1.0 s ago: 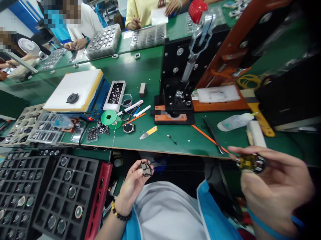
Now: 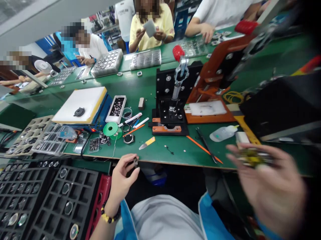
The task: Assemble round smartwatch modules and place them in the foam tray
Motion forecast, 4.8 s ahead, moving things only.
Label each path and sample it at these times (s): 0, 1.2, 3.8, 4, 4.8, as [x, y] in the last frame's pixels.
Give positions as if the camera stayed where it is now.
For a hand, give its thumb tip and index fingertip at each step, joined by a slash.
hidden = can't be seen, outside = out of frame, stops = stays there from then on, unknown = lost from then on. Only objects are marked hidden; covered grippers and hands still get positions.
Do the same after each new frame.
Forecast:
round watch module with yellow-taped internals: [255, 157] [125, 151] [102, 160] [106, 161] [128, 157]
round black watch back cover: [135, 161] hidden [134, 150] stops
left hand: [137, 166]/[135, 156] [125, 150]/[126, 151] [102, 158]/[104, 162] [105, 161]/[107, 164] [126, 156]/[126, 160]
right hand: [249, 160]/[253, 148] [128, 142]/[128, 147] unknown

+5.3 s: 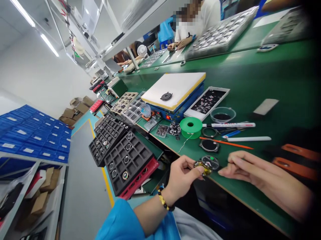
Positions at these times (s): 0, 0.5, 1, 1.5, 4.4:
round watch module with yellow-taped internals: [203, 168] [201, 167] [190, 163] [193, 164] hidden
left hand: [208, 169]/[198, 169] [204, 166]/[196, 169] [193, 162]/[187, 164] [196, 164]/[190, 163] [141, 178]/[143, 181]
right hand: [231, 160]/[228, 162] [247, 155]/[240, 163] [294, 152]/[284, 161] [243, 163]/[233, 162] [151, 191]/[147, 178]

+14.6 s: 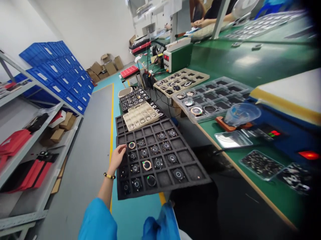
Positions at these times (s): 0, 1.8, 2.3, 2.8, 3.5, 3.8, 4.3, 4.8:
silver-rimmed round smartwatch: [126, 187] [123, 186] outside outside outside outside hidden hidden
left hand: [126, 148]/[126, 145] [126, 190]/[124, 187] outside outside outside outside unknown

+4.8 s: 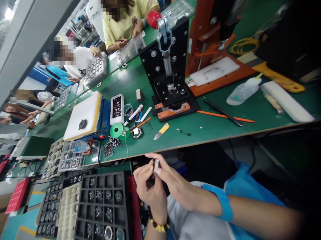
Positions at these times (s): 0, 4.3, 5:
silver-rimmed round smartwatch: [156, 167] [87, 110] [87, 110]
rose-gold-rimmed round smartwatch: hidden [109, 217] [147, 191]
left hand: [156, 169]/[154, 168] [106, 221]/[103, 228] [146, 198]/[141, 190]
right hand: [157, 166]/[146, 156] [145, 205]/[145, 198] [146, 189]/[139, 189]

